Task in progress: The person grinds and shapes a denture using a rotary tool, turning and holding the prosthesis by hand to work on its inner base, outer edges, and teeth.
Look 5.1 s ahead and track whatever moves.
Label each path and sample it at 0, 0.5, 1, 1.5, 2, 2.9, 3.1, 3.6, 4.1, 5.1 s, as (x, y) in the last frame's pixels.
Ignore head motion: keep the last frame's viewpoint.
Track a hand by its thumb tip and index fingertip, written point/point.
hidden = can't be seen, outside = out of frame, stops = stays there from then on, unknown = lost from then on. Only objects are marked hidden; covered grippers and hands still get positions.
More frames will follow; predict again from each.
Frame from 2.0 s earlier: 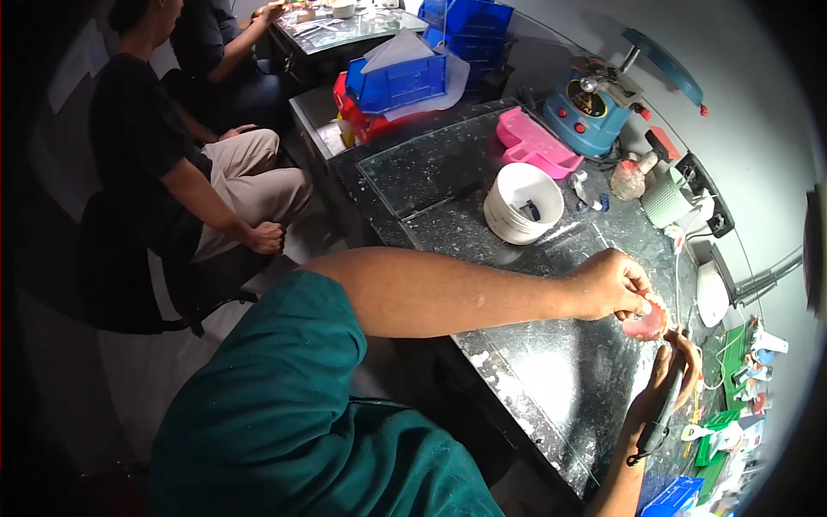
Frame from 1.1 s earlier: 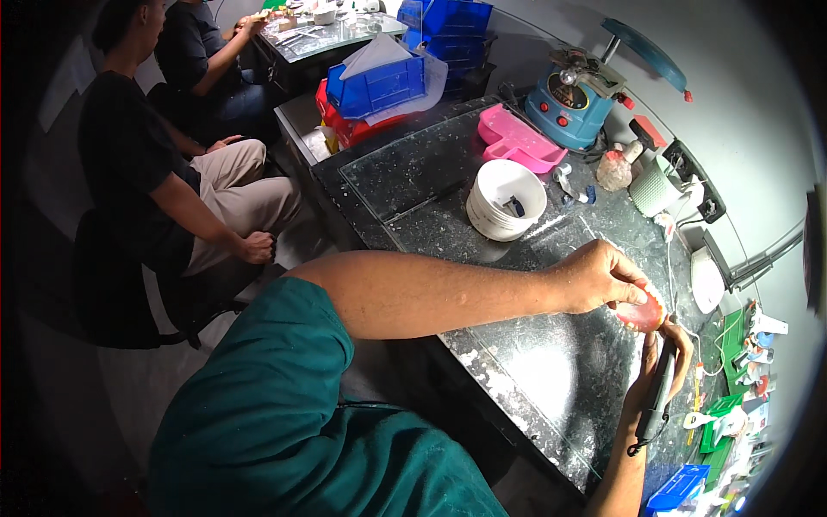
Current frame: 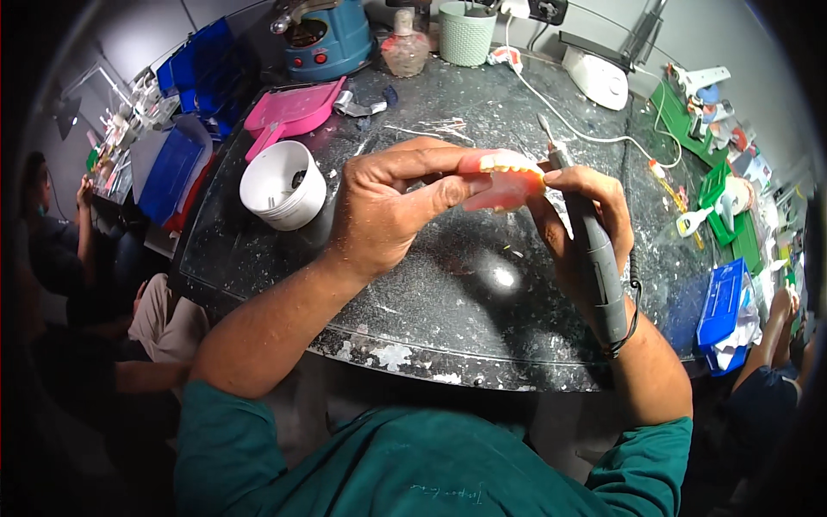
pink denture: (501, 181) (504, 177) (508, 181) (513, 159) (516, 161) (513, 179) (479, 157) (450, 136) (451, 136) (465, 133)
left hand: (469, 181)/(481, 160) (470, 203)/(484, 147) (481, 211)/(488, 172) (473, 183)/(481, 151) (476, 189)/(485, 156) (482, 214)/(489, 180) (481, 211)/(488, 143) (467, 188)/(459, 103) (469, 183)/(463, 104) (463, 174)/(470, 121)
right hand: (526, 202)/(555, 170) (531, 195)/(565, 166) (531, 192)/(565, 161) (533, 186)/(569, 154) (537, 186)/(567, 155) (538, 189)/(560, 160) (545, 186)/(573, 149) (539, 194)/(559, 150) (536, 197)/(552, 156) (540, 199)/(563, 155)

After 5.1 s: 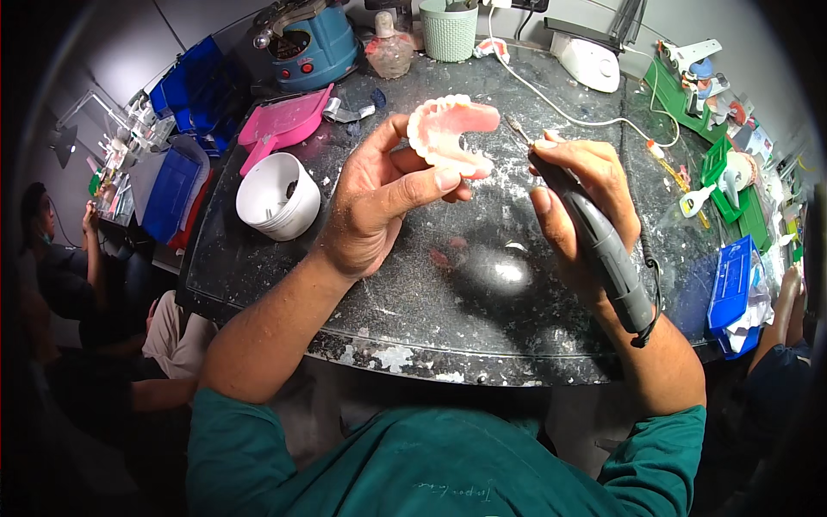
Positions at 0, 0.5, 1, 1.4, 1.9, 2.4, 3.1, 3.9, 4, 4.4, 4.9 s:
pink denture: (447, 131) (468, 131) (461, 123) (451, 116) (444, 104) (447, 107) (479, 127) (499, 148) stops
gray rotary tool handpiece: (594, 235) (601, 232) (595, 239) (591, 234) (575, 137) (576, 159) (529, 185) (538, 193) stops
left hand: (448, 171)/(453, 118) (421, 153)/(448, 115) (409, 139)/(450, 126) (403, 134)/(442, 129) (419, 131)/(438, 106) (406, 123)/(439, 118) (432, 144)/(466, 132) (458, 160)/(486, 162) (459, 161)/(486, 162) (457, 159)/(487, 160) (452, 157)/(483, 154)
right hand: (530, 190)/(548, 143) (526, 194)/(565, 137) (525, 197)/(555, 152) (525, 193)/(541, 147) (563, 128)/(575, 108) (549, 161)/(550, 139) (508, 206)/(519, 182) (480, 230)/(518, 181) (481, 229)/(518, 182) (480, 226)/(526, 190) (479, 229)/(529, 193)

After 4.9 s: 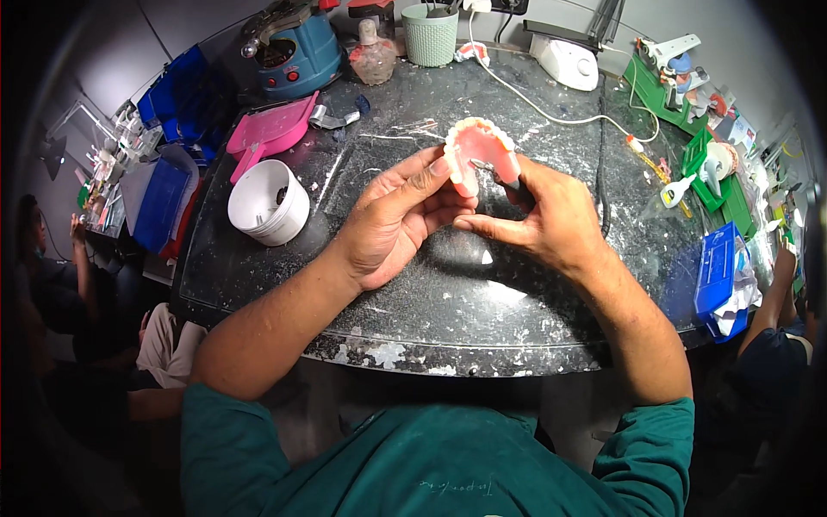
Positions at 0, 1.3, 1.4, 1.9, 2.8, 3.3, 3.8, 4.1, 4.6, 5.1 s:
pink denture: (478, 147) (478, 157) (479, 158) (478, 159) (478, 160) (476, 158) (476, 156) (470, 154) (495, 152) (503, 153)
gray rotary tool handpiece: (517, 191) (514, 198) (514, 198) (516, 199) (510, 200) (507, 201) (507, 203) (552, 173) (559, 156) (561, 149)
right hand: (464, 227)/(511, 191) (464, 230)/(492, 184) (465, 230)/(493, 183) (465, 229)/(497, 185) (466, 230)/(502, 195) (466, 228)/(510, 201) (470, 231)/(515, 207) (496, 178)/(513, 157) (511, 150)/(515, 163) (517, 145)/(523, 166)

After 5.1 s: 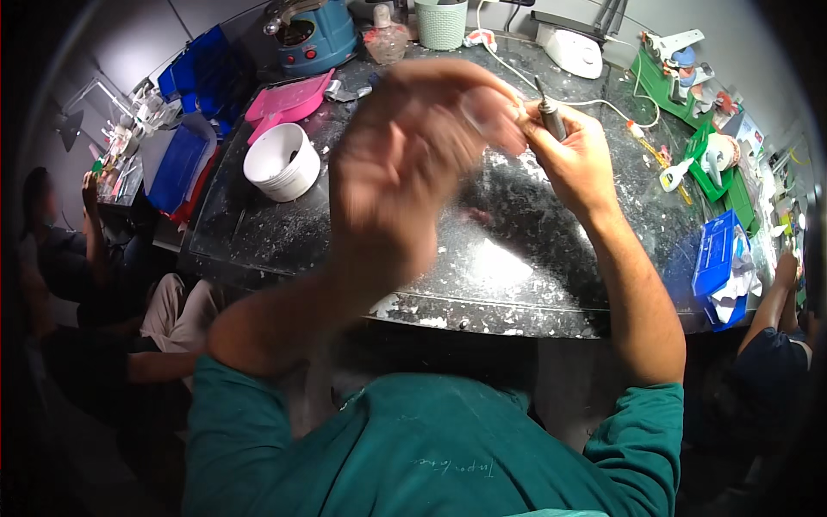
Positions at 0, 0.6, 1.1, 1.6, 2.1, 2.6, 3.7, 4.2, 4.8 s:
pink denture: (496, 121) (455, 84) (483, 112) (483, 116) (479, 116) (477, 115) stops
gray rotary tool handpiece: (552, 119) (520, 155) (520, 159) (520, 158) (511, 163) (510, 164) (507, 164) (508, 163) (512, 158)
left hand: (492, 123)/(487, 80) (418, 104)/(441, 113) (441, 122)/(461, 134) (442, 127)/(464, 126) (439, 124)/(461, 131) (438, 125)/(460, 128) (436, 123)/(457, 139) (435, 122)/(458, 135) (435, 124)/(460, 129)
right hand: (508, 114)/(516, 135) (468, 179)/(506, 149) (466, 176)/(501, 141) (465, 174)/(500, 147) (465, 177)/(495, 149) (466, 178)/(498, 152) (466, 177)/(500, 149) (467, 176)/(510, 158) (467, 174)/(510, 154)

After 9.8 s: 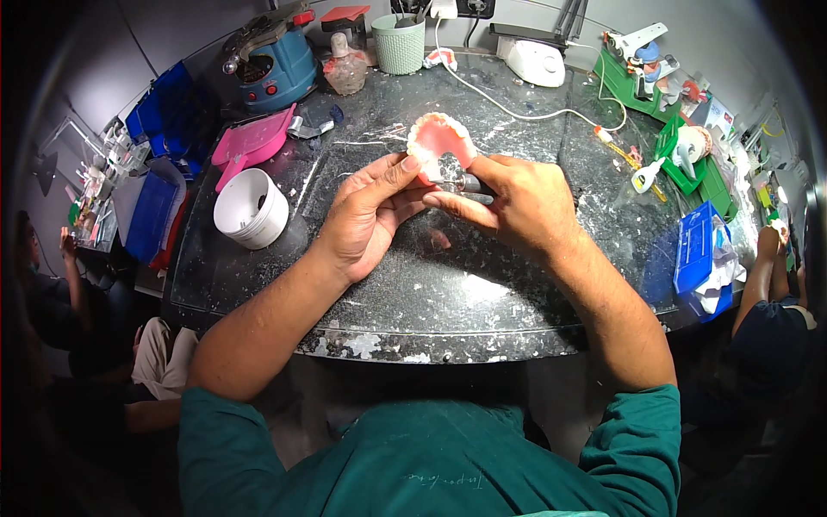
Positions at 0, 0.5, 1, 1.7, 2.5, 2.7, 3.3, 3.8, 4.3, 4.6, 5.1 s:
pink denture: (439, 141) (441, 144) (442, 144) (441, 144) (443, 143) (444, 145) (441, 147) (427, 142) (422, 140) stops

